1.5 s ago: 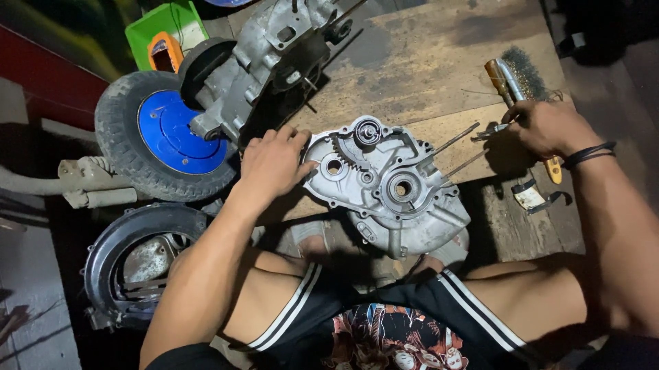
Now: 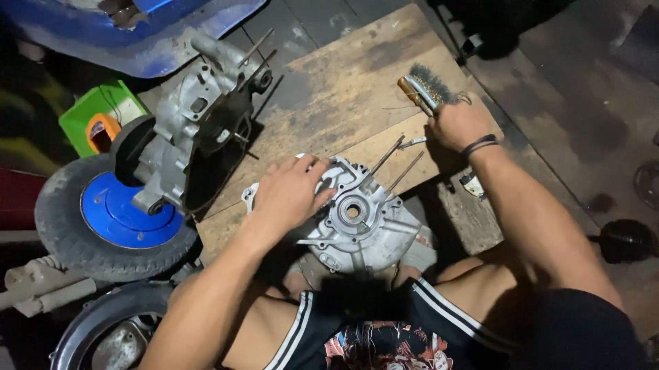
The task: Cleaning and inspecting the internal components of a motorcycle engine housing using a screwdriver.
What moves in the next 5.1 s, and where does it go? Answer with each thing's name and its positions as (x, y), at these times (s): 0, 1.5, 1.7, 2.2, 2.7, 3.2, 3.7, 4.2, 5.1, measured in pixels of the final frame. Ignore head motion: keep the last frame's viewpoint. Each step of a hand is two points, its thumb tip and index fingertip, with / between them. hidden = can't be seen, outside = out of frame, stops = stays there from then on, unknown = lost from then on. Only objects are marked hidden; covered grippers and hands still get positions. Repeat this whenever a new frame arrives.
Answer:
silver crankcase half with gear and spring: (345, 214) (333, 218) stops
amber-handled screwdriver: (423, 105) (347, 130) (346, 134) (334, 135) (336, 142) (333, 152) (337, 150) (339, 148) (332, 147)
left hand: (330, 192)/(327, 164) (288, 199)/(278, 169) (285, 201)/(276, 169) (286, 203)/(278, 172) stops
right hand: (432, 124)/(439, 126) (344, 137)/(353, 138) (341, 141)/(349, 140) (338, 143)/(344, 144) (333, 148)/(341, 149) (332, 156)/(340, 154) (336, 158)/(344, 155) (338, 151)/(341, 152) (332, 156)/(341, 154)

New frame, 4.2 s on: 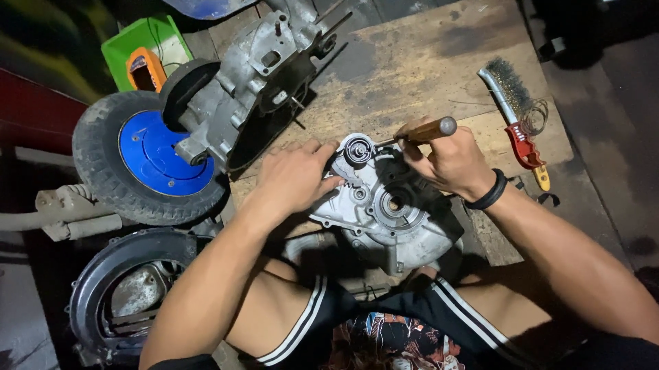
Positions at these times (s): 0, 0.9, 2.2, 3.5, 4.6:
amber-handled screwdriver: (407, 136) (395, 132) (389, 143) (468, 126) (472, 133)
left hand: (340, 182)/(336, 146) (341, 181)/(335, 145) (344, 179)/(341, 143) (364, 131)/(363, 115) (328, 171)/(328, 133)
right hand: (404, 138)/(408, 140) (393, 142)/(402, 142) (383, 149)/(392, 145) (482, 146)/(482, 136) (458, 175)/(461, 165)

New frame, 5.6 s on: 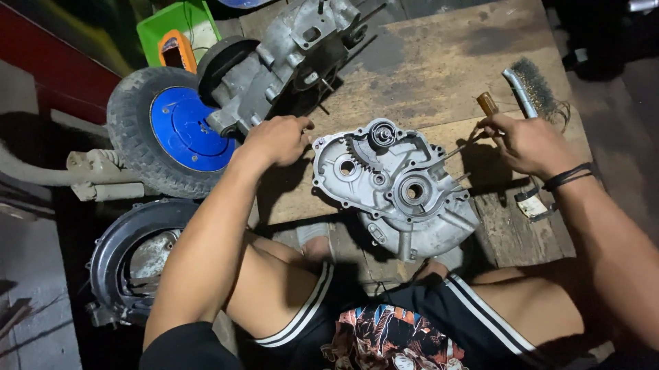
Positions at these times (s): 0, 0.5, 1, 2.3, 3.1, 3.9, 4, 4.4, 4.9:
small thin metal-handled brush: (478, 135) (476, 93) (356, 138) (342, 112) hidden (326, 114) (332, 109) (397, 73) (473, 112)
left hand: (312, 138)/(308, 123) (298, 137)/(299, 119) (289, 142)/(288, 123) (285, 133)/(286, 111) (276, 125)/(274, 108) (281, 121)/(280, 104) (284, 123)/(283, 106) (309, 125)/(303, 109) (340, 140)/(338, 121)
right hand: (505, 141)/(489, 125) (493, 121)/(477, 80) (369, 140)/(372, 132) (362, 117)/(364, 109) (300, 115)/(314, 112) (327, 112)/(334, 112) (336, 97)/(340, 100) (403, 64)/(395, 57) (469, 155)/(475, 140)

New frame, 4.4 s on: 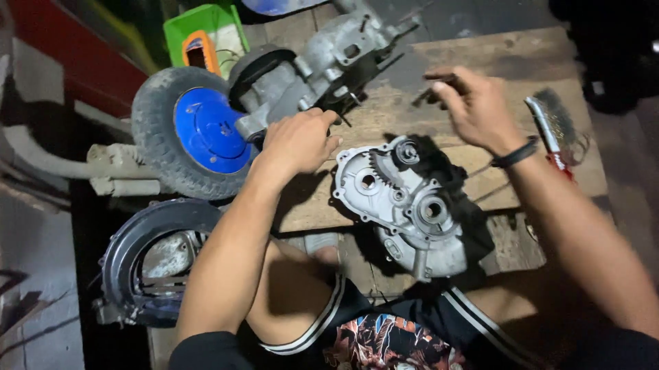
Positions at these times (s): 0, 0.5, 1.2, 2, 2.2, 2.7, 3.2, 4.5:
silver crankcase half with gear and spring: (412, 207) (417, 206) (409, 206) (425, 230) (443, 224) (454, 118) (445, 117) (431, 137)
small thin metal-handled brush: (428, 95) (492, 135) (465, 151) (511, 202) (549, 189) (587, 53) (542, 41) (517, 14)
left hand: (339, 138)/(332, 122) (364, 154)/(361, 135) (363, 160)/(375, 146) (363, 224)/(374, 207) (367, 228)/(389, 202) (372, 167)/(385, 135) (371, 157)/(380, 134) (392, 140)/(397, 137)
right hand: (436, 86)/(427, 78) (486, 177)/(492, 163) (493, 172)/(490, 173) (530, 231)/(519, 211) (582, 226)/(575, 238) (601, 76)/(605, 112) (604, 70)/(574, 97) (517, 37)/(506, 37)

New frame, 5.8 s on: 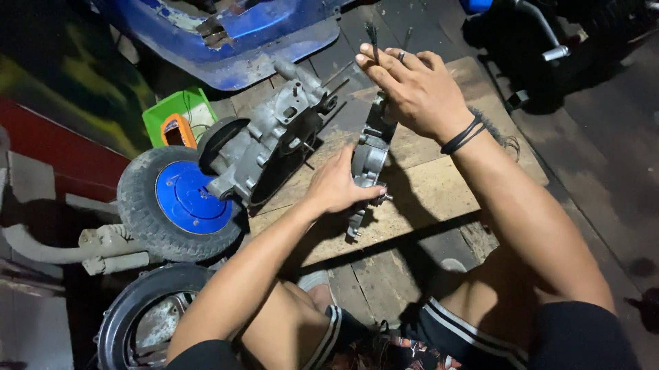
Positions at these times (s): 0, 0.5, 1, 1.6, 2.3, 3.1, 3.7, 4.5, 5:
silver crankcase half with gear and spring: (371, 156) (372, 148) (370, 149) (373, 149) (376, 147) (383, 150) stops
small thin metal-handled brush: (374, 46) (429, 124) (399, 141) (398, 139) (402, 138) (407, 137) (415, 141) (423, 144) (405, 145)
left hand: (385, 192)/(357, 146) (382, 181)/(355, 155) (382, 177)/(357, 155) (387, 176)/(360, 154) (386, 178)/(360, 159) (395, 179)/(368, 159) (399, 181)/(372, 157) (401, 180)/(374, 155) (394, 181)/(369, 156)
right hand: (393, 93)/(361, 59) (439, 149)/(437, 117) (392, 143)/(395, 140) (402, 143)/(410, 141) (392, 143)/(405, 145) (413, 145)/(421, 149) (426, 150)/(435, 153) (434, 151)/(445, 156) (417, 153)/(424, 162)

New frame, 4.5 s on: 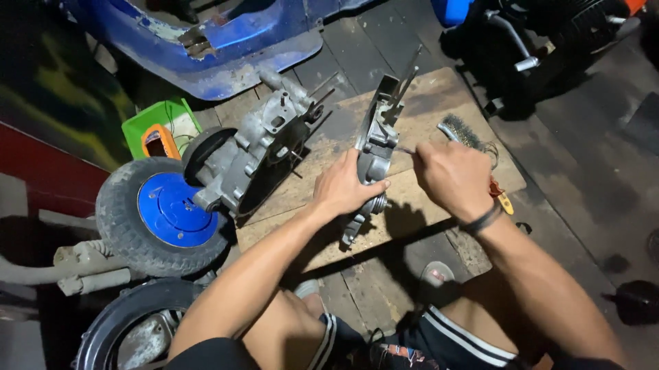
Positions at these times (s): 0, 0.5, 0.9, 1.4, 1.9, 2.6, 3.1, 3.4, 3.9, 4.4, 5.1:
silver crankcase half with gear and spring: (375, 160) (370, 159) (367, 158) (368, 158) (368, 159) (367, 158) (358, 159) stops
small thin metal-handled brush: (408, 151) (391, 152) (392, 154) (397, 148) (384, 147) (396, 150) (384, 149) (371, 145) (383, 150) (383, 150) (396, 144)
left hand: (388, 187)/(361, 163) (382, 188)/(356, 164) (380, 187)/(354, 164) (382, 187)/(355, 166) (382, 186)/(354, 164) (382, 187)/(355, 167) (372, 185)/(345, 166) (368, 184)/(343, 164) stops
right hand: (418, 158)/(429, 162) (403, 160)/(410, 169) (401, 166)/(411, 169) (412, 160)/(420, 167) (388, 158)/(398, 161) (405, 157)/(414, 159) (394, 156)/(404, 160) (374, 155)/(380, 152) (394, 153)/(404, 156) (390, 156)/(403, 157) (403, 147)/(411, 147)

